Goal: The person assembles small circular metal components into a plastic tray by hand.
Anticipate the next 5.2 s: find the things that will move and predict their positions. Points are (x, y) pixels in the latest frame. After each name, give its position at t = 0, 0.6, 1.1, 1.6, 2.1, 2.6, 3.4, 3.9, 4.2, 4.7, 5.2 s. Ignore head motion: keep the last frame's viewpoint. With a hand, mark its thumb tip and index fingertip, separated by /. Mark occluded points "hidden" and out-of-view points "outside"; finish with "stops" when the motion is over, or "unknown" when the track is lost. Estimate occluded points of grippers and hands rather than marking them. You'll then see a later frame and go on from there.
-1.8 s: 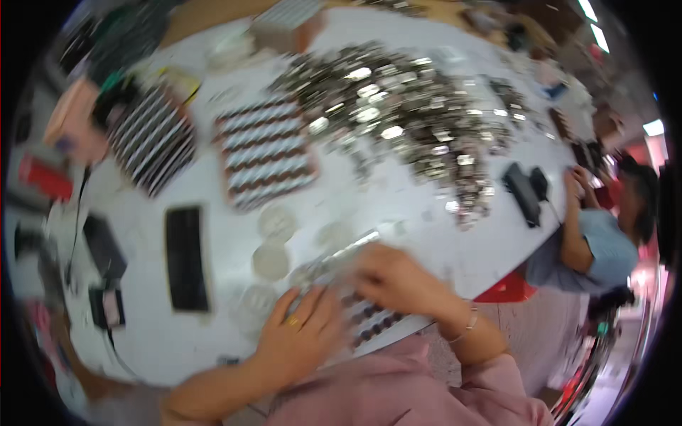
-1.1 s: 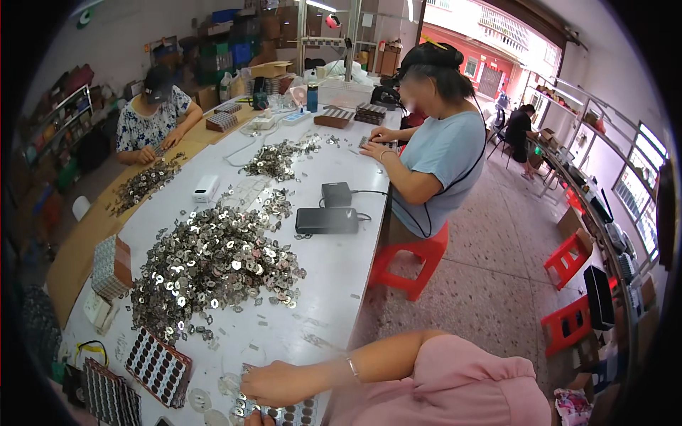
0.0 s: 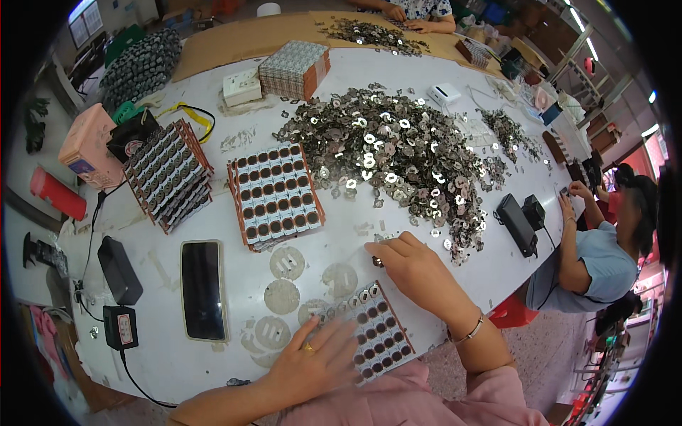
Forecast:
small round metal component: (377, 261) (378, 259) (391, 268) (348, 321) (353, 309) (357, 307) (354, 316) stops
small round metal component: hidden hidden hidden hidden (392, 264) (392, 264) (388, 268) (385, 270) (386, 254) (344, 318) (336, 315)
left hand: (354, 373)/(348, 346) (352, 364)/(349, 334) (351, 360)/(346, 332) (346, 342)/(344, 322) (350, 348)/(347, 328) (365, 367)/(351, 334) (362, 366)/(347, 338) (351, 355)/(342, 339) (349, 354)/(346, 339) (332, 333)/(332, 316) (326, 325)/(325, 318)
right hand: (388, 264)/(371, 248) (385, 253)/(374, 240) (391, 258)/(375, 241) (362, 330)/(340, 306) (366, 303)/(360, 298) (363, 310)/(360, 298) (364, 261)/(346, 250) (399, 266)/(383, 254) (393, 261)/(385, 246) (347, 316)/(344, 309) (342, 319)/(342, 313)

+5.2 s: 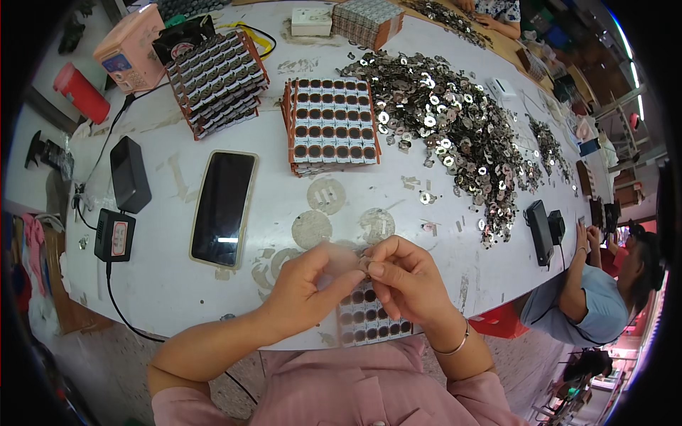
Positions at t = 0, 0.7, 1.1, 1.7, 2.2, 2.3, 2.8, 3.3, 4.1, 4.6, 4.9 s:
plastic tray with round slots: (374, 297) (374, 297) (374, 297) (372, 293) (372, 293) (371, 292) (372, 291) (376, 288) (369, 292) (367, 291) (371, 280)
small round metal component: (364, 265) (368, 271) (368, 287) (402, 270) (392, 271) (389, 271) (389, 271) (389, 270) (391, 270) (391, 269) (393, 251)
left hand: (353, 273)/(353, 265) (355, 287)/(356, 279) (350, 291)/(355, 290) (366, 320)/(363, 318) (365, 317)/(360, 314) (364, 317)/(359, 314) (362, 317)/(358, 313) (363, 309)/(365, 304) (369, 346)/(377, 301) (368, 346)/(378, 299) (373, 338)/(381, 283)
right hand: (373, 269)/(374, 263) (365, 280)/(363, 254) (360, 294)/(366, 276) (411, 270)/(409, 259) (402, 278)/(396, 267) (399, 278)/(392, 267) (393, 284)/(396, 269) (396, 292)/(391, 268) (401, 278)/(402, 266) (399, 279)/(405, 265) (432, 235)/(436, 222)

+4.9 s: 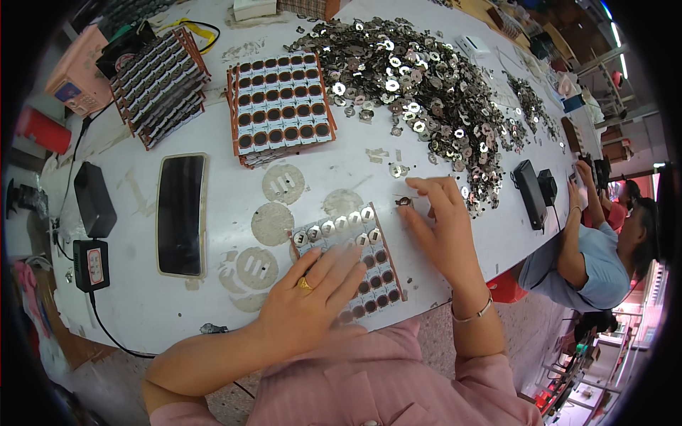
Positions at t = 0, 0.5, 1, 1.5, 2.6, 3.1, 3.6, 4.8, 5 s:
plastic tray with round slots: (346, 267) (344, 264) (351, 263) (351, 262) (355, 256) (354, 258) stops
small round metal component: (404, 201) (349, 265) (321, 281) (324, 275) hidden hidden hidden (323, 275) (323, 275)
small round metal component: (399, 170) (399, 170) (399, 170) (399, 170) (366, 229) (340, 270) stops
left hand: (359, 328)/(358, 270) (328, 327)/(324, 249) (331, 319)/(320, 251) (331, 318)/(320, 252) (331, 314)/(322, 280) (327, 307)/(319, 284) (323, 297)/(322, 285) (203, 203)/(170, 160) (199, 198)/(175, 155)
right hand: (409, 211)/(411, 195) (355, 267)/(351, 254) (329, 286)/(323, 279) (324, 289)/(327, 278) (375, 242)/(366, 224) (349, 275)/(345, 260) (343, 282)/(350, 269) (404, 182)/(402, 177) (405, 181)/(401, 173)

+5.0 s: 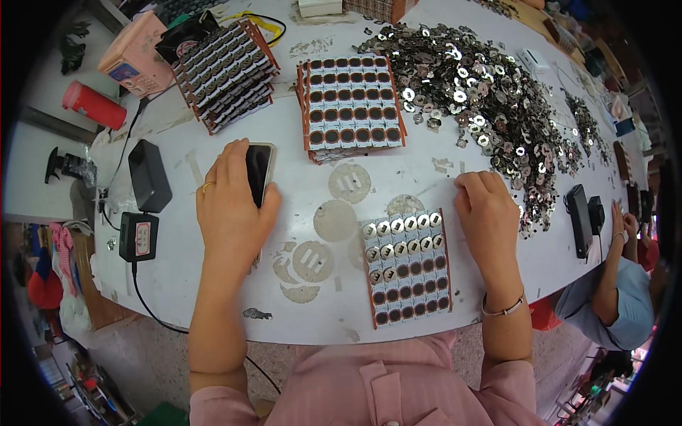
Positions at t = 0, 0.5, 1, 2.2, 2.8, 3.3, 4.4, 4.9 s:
plastic tray with round slots: (406, 268) (406, 268) (406, 268) (404, 267) (402, 265) (397, 281) (397, 275) (402, 271)
small round metal component: (458, 183) (455, 198) (404, 274) (405, 269) hidden hidden hidden hidden
small round metal component: hidden hidden hidden hidden (476, 140) (444, 187) (393, 278) (424, 268)
left hand: (261, 186)/(240, 142) (261, 186)/(247, 137) (391, 290)/(391, 270) (384, 312)/(384, 283) (381, 305)/(392, 279) (377, 307)/(389, 292) (377, 288)/(380, 274) (387, 315)/(395, 283)
right hand: (465, 193)/(463, 185) (462, 202)/(462, 192) (413, 270)/(411, 250) (408, 277)/(409, 264) (482, 160)/(474, 142) (463, 193)/(453, 167) (399, 274)/(393, 257) (433, 266)/(426, 258)

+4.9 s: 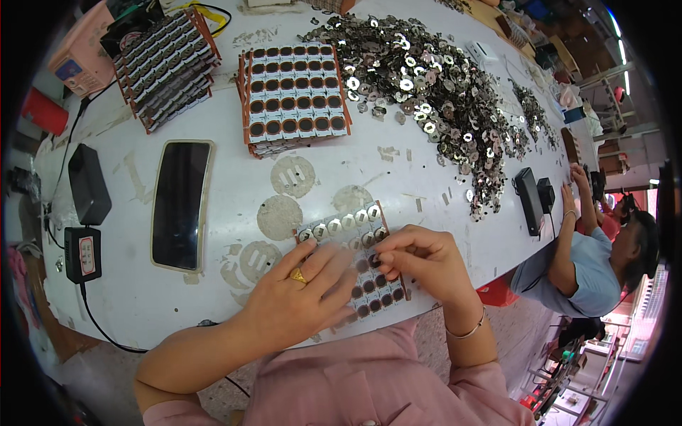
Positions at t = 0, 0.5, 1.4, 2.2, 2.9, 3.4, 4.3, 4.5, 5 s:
plastic tray with round slots: (354, 264) (350, 266) (349, 279) (346, 281) (348, 281) (347, 278) stops
small round metal component: (376, 259) (355, 266) hidden hidden hidden hidden hidden hidden hidden
small round metal component: hidden hidden hidden hidden (376, 193) (362, 270) (364, 249) (364, 249) hidden
small round metal component: hidden hidden hidden hidden hidden (370, 182) (370, 182) (365, 179) (392, 258)
right hand: (386, 256)/(378, 248) (364, 272)/(360, 260) (367, 101)/(360, 79) (361, 167)/(354, 145) (381, 187)/(370, 181) (374, 271)/(370, 263) (386, 224)/(386, 206) (377, 189)/(363, 174) (396, 254)/(392, 247)

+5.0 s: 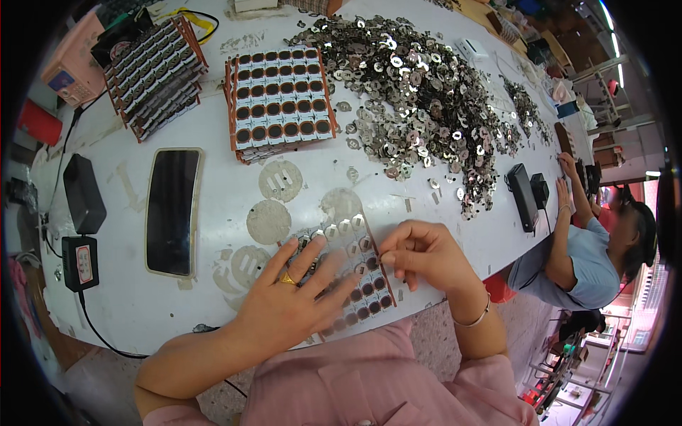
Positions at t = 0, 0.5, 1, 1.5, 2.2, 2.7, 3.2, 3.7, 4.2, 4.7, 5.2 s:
plastic tray with round slots: (337, 277) (337, 277) (338, 274) (333, 258) (337, 250) (342, 250) (341, 248) (339, 251) stops
small round metal component: (382, 259) (371, 265) (363, 238) (363, 238) (363, 238) (363, 238) (363, 238) (363, 238) (363, 238) hidden hidden
small round metal component: (352, 174) (352, 174) (352, 174) (350, 171) (328, 261) (319, 288) (319, 287) hidden hidden hidden hidden
small round metal component: hidden hidden hidden hidden hidden hidden hidden hidden (346, 197) (330, 267) (328, 282)
left hand: (331, 309)/(350, 282) (330, 310)/(348, 282) (333, 307)/(348, 278) (322, 283)/(323, 245) (318, 284)/(317, 260) (307, 276)/(316, 248) (306, 278)/(315, 250) (321, 292)/(315, 249) (324, 282)/(315, 242) (320, 291)/(312, 262) (320, 312)/(313, 262)
right hand: (386, 255)/(382, 248) (375, 272)/(375, 259) (384, 244)/(378, 228) (365, 186)/(355, 167) (341, 263)/(330, 245) (329, 294)/(324, 289) (327, 294)/(322, 284) (367, 219)/(363, 198) (355, 213)/(345, 191) (342, 275)/(333, 258) (341, 286)/(333, 282)

